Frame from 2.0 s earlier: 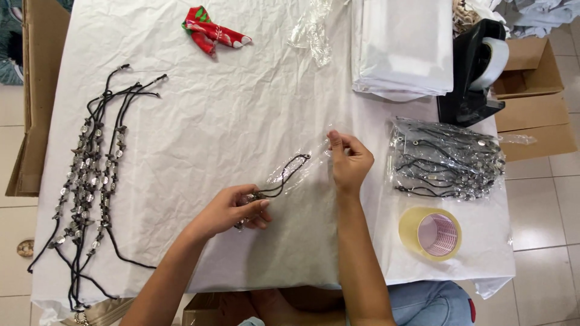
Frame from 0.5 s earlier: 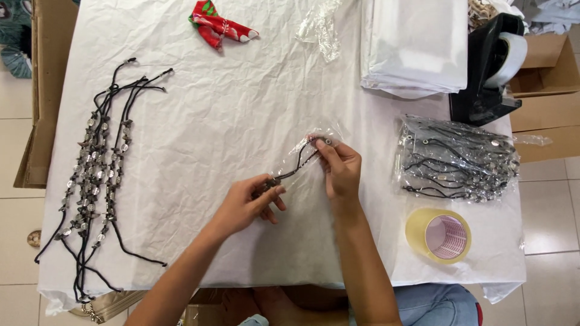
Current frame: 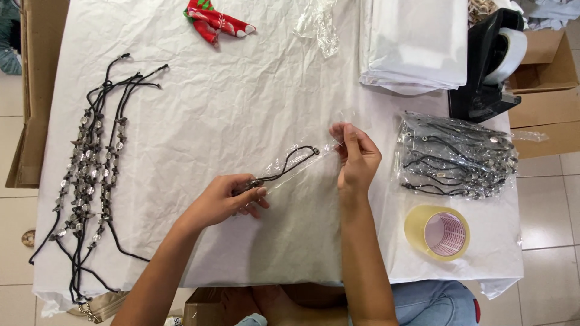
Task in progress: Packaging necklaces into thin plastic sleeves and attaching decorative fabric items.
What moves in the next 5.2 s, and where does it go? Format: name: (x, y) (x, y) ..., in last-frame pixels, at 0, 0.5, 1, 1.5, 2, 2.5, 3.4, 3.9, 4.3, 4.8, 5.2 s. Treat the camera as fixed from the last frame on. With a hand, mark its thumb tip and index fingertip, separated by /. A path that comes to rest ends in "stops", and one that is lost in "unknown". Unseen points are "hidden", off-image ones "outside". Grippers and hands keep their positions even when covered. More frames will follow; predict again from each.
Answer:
black cord necklace in a clear sleeve: (276, 174) (275, 176) (276, 163) (272, 167) (273, 166) (275, 166) (277, 164) (283, 157) stops
left hand: (265, 191)/(264, 198) (257, 198)/(251, 189) (285, 185)/(292, 155) (289, 175)/(290, 149) (286, 174)/(293, 150) (287, 174)/(297, 150) (296, 184)/(298, 151) stops
right hand: (349, 127)/(344, 125) (337, 128)/(343, 125) (322, 131)/(324, 124) (305, 149)/(303, 141) (316, 136)/(318, 129) (299, 144)/(306, 134) (304, 143)/(295, 136) (539, 181)/(560, 162) (532, 84)/(527, 78) (521, 81)/(545, 67) (504, 108)/(511, 113)

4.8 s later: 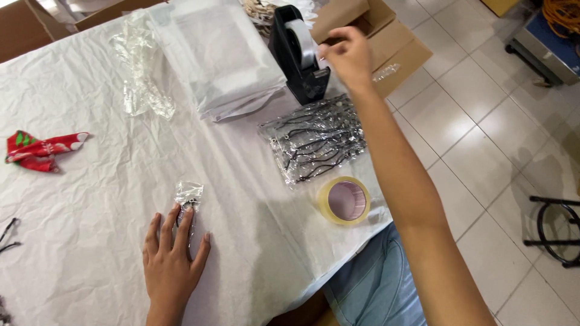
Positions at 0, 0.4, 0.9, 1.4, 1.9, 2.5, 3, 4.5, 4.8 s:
black cord necklace in a clear sleeve: (183, 220) (185, 219) (185, 219) (185, 218) (180, 230) (178, 230) (181, 230) (178, 248) (180, 246)
left hand: (205, 238)/(188, 211) (207, 237)/(190, 210) (207, 236)/(191, 209) (208, 237)/(191, 208) (207, 238)/(190, 212) (207, 233)/(192, 211) (208, 234)/(193, 214) (189, 279)/(176, 248) (189, 280)/(183, 250)
right hand: (321, 53)/(329, 34) (326, 76)/(334, 77) (321, 80)/(327, 81) (338, 94)/(339, 90) (239, 155)/(236, 152) (186, 205)/(189, 191) (182, 204)/(192, 192) (173, 205)/(165, 177) (173, 208)/(168, 177)

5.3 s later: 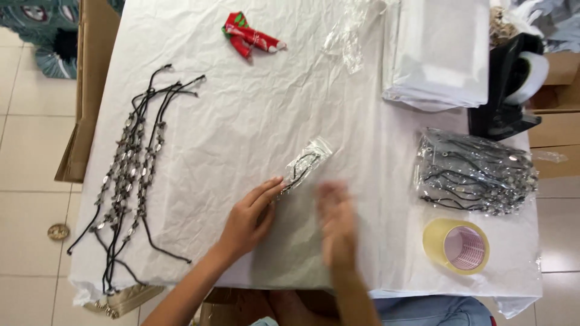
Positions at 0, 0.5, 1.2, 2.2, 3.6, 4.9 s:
black cord necklace in a clear sleeve: (288, 181) (320, 183) (478, 166) (472, 164) hidden hidden
left hand: (273, 207)/(287, 186) (287, 225)/(280, 200) (291, 225)/(296, 216) (291, 226)/(299, 217) (278, 202)/(283, 192) (283, 164)/(281, 162)
right hand: (337, 206)/(339, 185) (310, 194)/(306, 187) (452, 185)/(449, 156) (438, 158)/(482, 148) (333, 133)/(325, 132) (377, 113)/(375, 120)

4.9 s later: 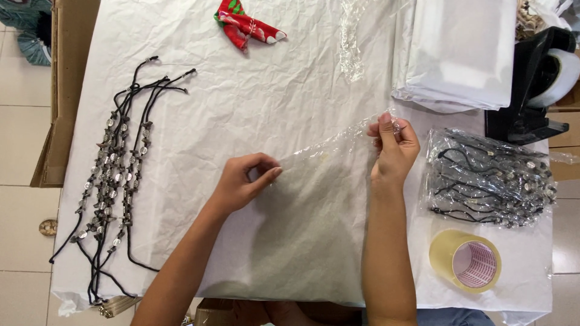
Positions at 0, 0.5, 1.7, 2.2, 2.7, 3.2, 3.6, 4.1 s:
empty clear plastic sleeve: (324, 147) (309, 157) (297, 87) (294, 102) (294, 127) (294, 137) (295, 138) (294, 132)
left hand: (281, 171)/(279, 169) (262, 184)/(251, 189) (249, 170)/(242, 156) (273, 184)/(281, 161) (273, 195)/(278, 189) (268, 212)/(266, 210) (269, 209)/(268, 209) (273, 234)/(276, 195)
right hand: (385, 114)/(383, 122) (362, 118)/(364, 121) (316, 144)/(315, 145) (288, 157)/(285, 154) (286, 158)/(285, 150) (315, 139)/(309, 131) (332, 129)/(329, 127) (314, 131)/(328, 98)

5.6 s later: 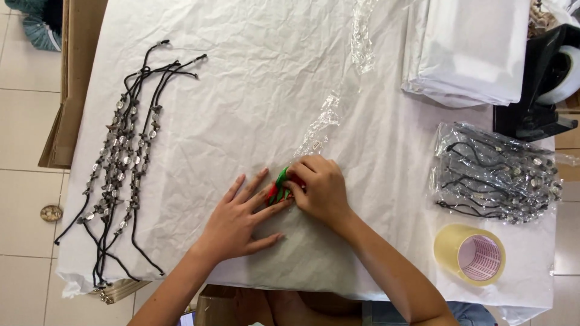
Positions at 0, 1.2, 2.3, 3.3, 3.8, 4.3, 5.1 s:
empty clear plastic sleeve: (315, 140) (317, 166) (319, 163) (310, 178) (313, 176) (311, 175) (316, 169)
red and green patterned fabric piece: (288, 184) (358, 121) (278, 220) (346, 148) (355, 136) (350, 137) (345, 132)
left hand: (283, 237)/(290, 204) (280, 256)/(287, 223) (279, 256)/(277, 234) (278, 256)/(285, 227) stops
right hand: (286, 184)/(290, 175) (362, 115)/(362, 111) (271, 223)/(278, 221) (348, 133)/(342, 127) (359, 124)/(356, 115) (341, 135)/(336, 125) (348, 124)/(348, 117)

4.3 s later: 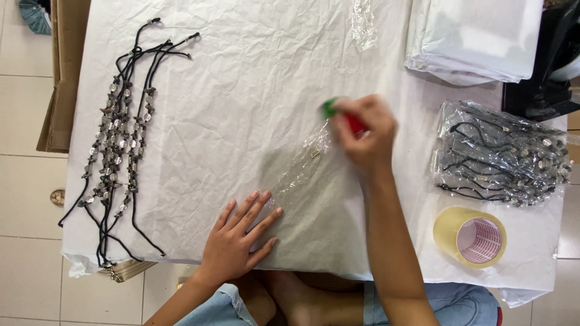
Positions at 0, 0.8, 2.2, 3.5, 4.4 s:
empty clear plastic sleeve: (308, 158) (313, 152) (285, 145) (289, 143) (295, 141)
red and green patterned fabric piece: (345, 118) (342, 113) (341, 143) (258, 205) (280, 176)
left hand: (275, 238)/(281, 209) (275, 239)/(281, 209) (273, 237)/(271, 201) (273, 233)/(269, 216) (271, 234)/(279, 206)
right hand: (338, 116)/(332, 106) (347, 104)/(347, 98) (327, 124)/(341, 129) (270, 208)/(265, 203) (279, 180)/(280, 174)

